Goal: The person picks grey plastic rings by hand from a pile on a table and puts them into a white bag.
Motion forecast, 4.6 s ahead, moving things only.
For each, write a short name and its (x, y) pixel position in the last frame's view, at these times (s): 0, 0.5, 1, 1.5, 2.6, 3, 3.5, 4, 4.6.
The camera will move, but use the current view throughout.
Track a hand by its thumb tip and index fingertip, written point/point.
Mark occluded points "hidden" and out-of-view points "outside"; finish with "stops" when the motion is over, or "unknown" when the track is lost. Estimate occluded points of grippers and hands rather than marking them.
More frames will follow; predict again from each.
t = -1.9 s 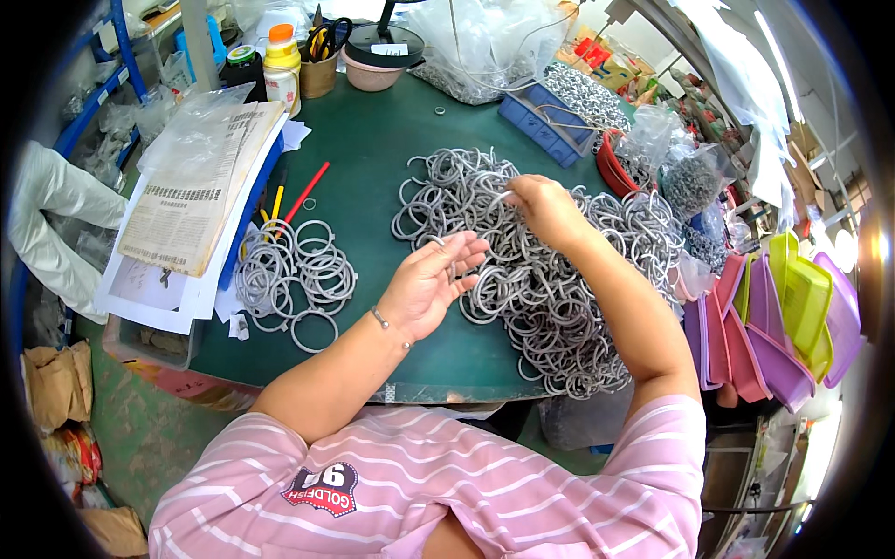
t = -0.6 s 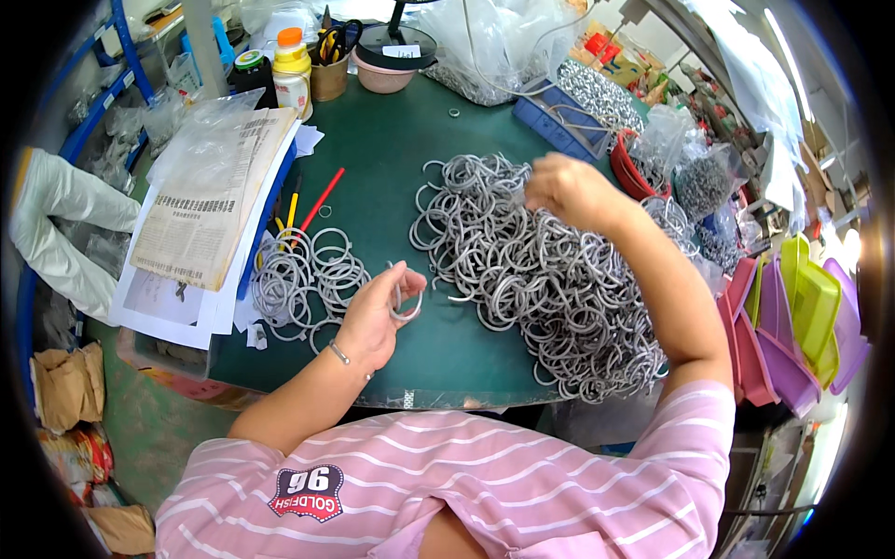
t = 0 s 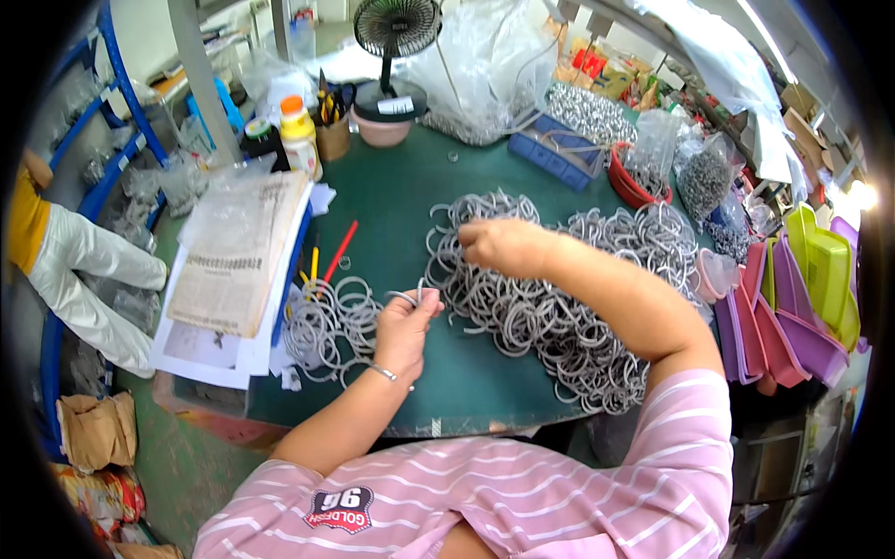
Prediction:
bunch of grey plastic rings: (410, 296) (459, 229) (467, 208) (415, 223) (372, 307) (404, 263) (447, 235) (438, 241) (433, 243)
left hand: (436, 292)/(435, 290) (469, 224)/(476, 239) (482, 211)/(485, 219) (424, 222)/(426, 226) (378, 294)/(386, 297) (423, 273)/(417, 266) (464, 240)/(452, 250) (446, 239)/(446, 243) (439, 243)/(440, 250)
right hand: (485, 263)/(478, 259) (510, 227)/(513, 221) (535, 217)/(531, 212) (534, 208)/(539, 206) (465, 239)/(469, 235) (489, 303)/(488, 290) (541, 373)/(544, 372) (514, 344)/(519, 335) (530, 364)/(533, 356)

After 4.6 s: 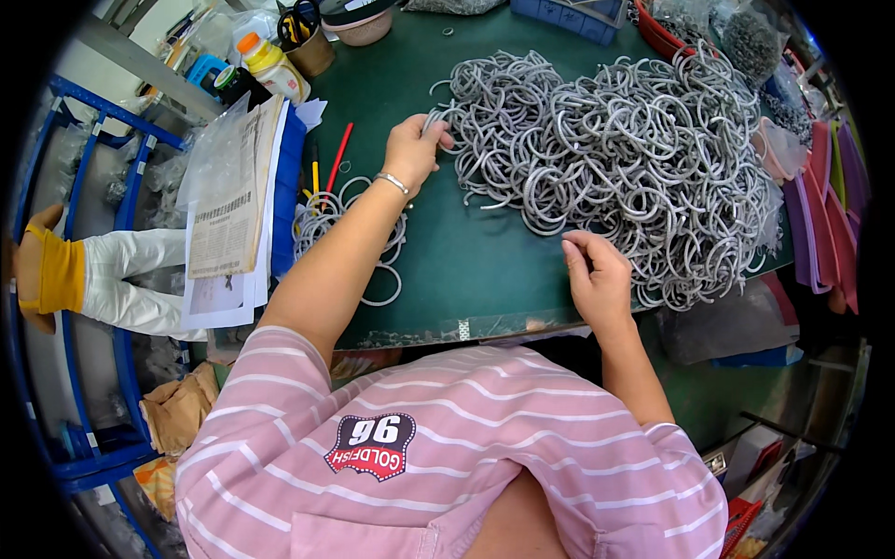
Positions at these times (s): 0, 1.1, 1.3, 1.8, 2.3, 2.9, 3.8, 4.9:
bunch of grey plastic rings: (434, 123) (473, 95) (398, 99) (436, 134) (469, 146) (417, 140) (457, 125) (436, 160)
grey plastic ring: hidden hidden (486, 146) (549, 155) (543, 284) (522, 253) (490, 208) (471, 207)
left hand: (440, 121)/(445, 128) (473, 89)/(461, 91) (411, 90)/(403, 101) (436, 151)/(435, 139) (473, 170)/(458, 158) (411, 136)/(415, 141) (463, 136)/(450, 130) (429, 142)/(441, 148)
right hand: (567, 246)/(569, 236) (489, 209)/(490, 207) (493, 156)/(491, 156) (548, 183)/(545, 160) (546, 284)/(552, 279) (502, 219)/(504, 215) (505, 198)/(505, 197) (480, 200)/(480, 201)

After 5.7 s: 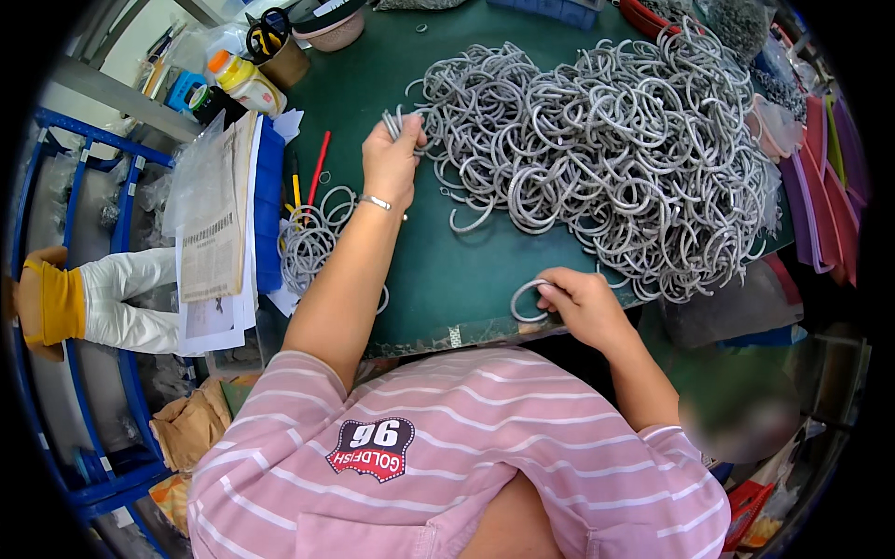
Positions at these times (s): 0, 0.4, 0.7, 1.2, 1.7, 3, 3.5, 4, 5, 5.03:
bunch of grey plastic rings: (397, 126) (401, 132) (348, 127) (537, 339) hidden hidden hidden hidden hidden hidden
grey plastic ring: (531, 300) (586, 323) (587, 340) hidden hidden hidden hidden hidden hidden hidden
white bag: hidden (519, 346) (519, 346) (555, 349) (552, 338) (543, 328) stops
left hand: (412, 117)/(416, 122) (410, 123)/(414, 120) (359, 121)/(371, 123) (534, 363)/(533, 361) (523, 329)/(510, 324) (466, 197)/(469, 197) (461, 220)/(460, 216) (507, 197)/(508, 190) (556, 162)/(503, 91) (559, 166)/(513, 93)
right hand: (545, 290)/(539, 285) (598, 315)/(590, 310) (600, 330)/(591, 330) (555, 335)/(555, 326) (601, 310)/(612, 287) (589, 173)/(600, 170) (617, 123)/(620, 115) (588, 62)/(593, 56) (547, 145)/(551, 139) (543, 150)/(548, 143)

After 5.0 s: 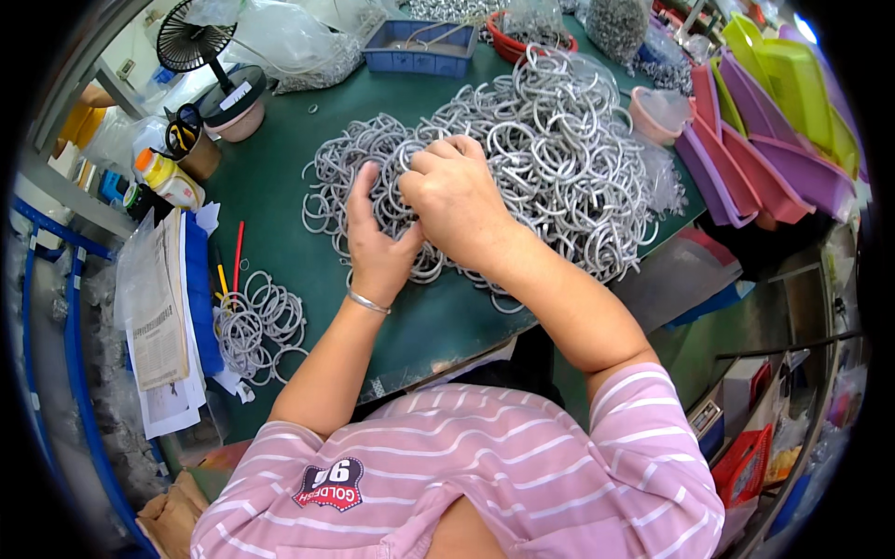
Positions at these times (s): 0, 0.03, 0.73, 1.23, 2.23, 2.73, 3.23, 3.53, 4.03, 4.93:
grey plastic ring: hidden hidden hidden hidden hidden (530, 161) (518, 187) (538, 362) (435, 337) hidden
white bag: (473, 365) (473, 365) (473, 365) (473, 365) (473, 365) (473, 365) (473, 365) (473, 365) (473, 365) (455, 373)
left hand: (427, 215)/(369, 165) (431, 219)/(377, 165) (458, 178)/(450, 153) (456, 168)/(441, 155) (431, 149)/(417, 145) (423, 218)/(416, 213) (488, 329)/(481, 304) (454, 315)/(452, 311) (374, 282)/(368, 265) (360, 273)/(354, 263)
right hand: (409, 205)/(410, 200) (405, 210)/(406, 204) (516, 164)/(532, 169) (507, 167)/(519, 153) (528, 148)/(531, 141) (535, 166)/(530, 158) (539, 183)/(531, 163) (544, 352)/(539, 350) (456, 345)/(446, 335) (454, 380)/(448, 372)

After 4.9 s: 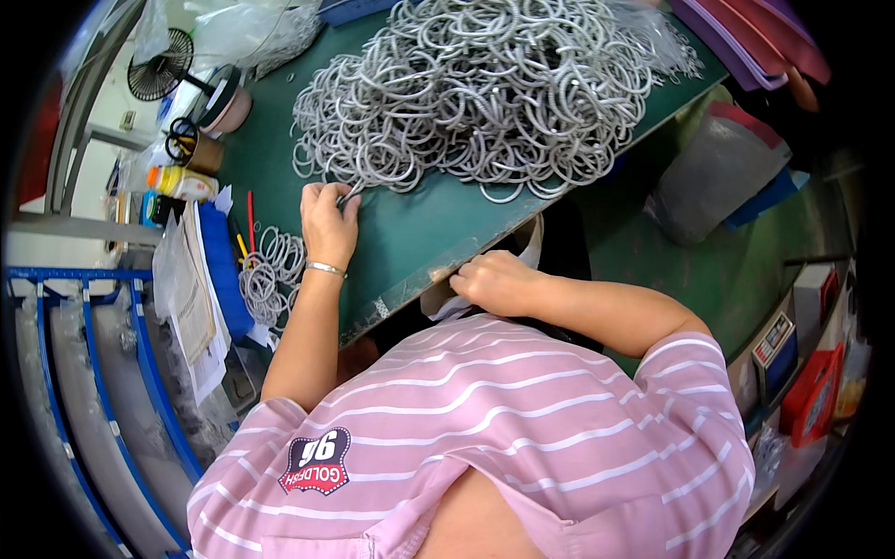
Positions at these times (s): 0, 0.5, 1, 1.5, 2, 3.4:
grey plastic ring: (350, 193) (367, 183) (354, 186) (348, 196) (349, 190) (302, 174)
small bunch of grey plastic rings: hidden (400, 159) (400, 163) (392, 135) (383, 138) (412, 146)
white bag: (478, 286) (493, 285) (452, 285) stops
left hand: (355, 200)/(345, 192) (375, 188)/(366, 191) (360, 190)/(356, 189) (366, 200)/(355, 191) (351, 194)/(349, 188) (310, 189)/(306, 199)
right hand: (472, 292)/(466, 285) (524, 293)/(537, 286) (420, 193)/(416, 178) (392, 149)/(402, 150) (393, 129)/(400, 133) (423, 174)/(420, 168)

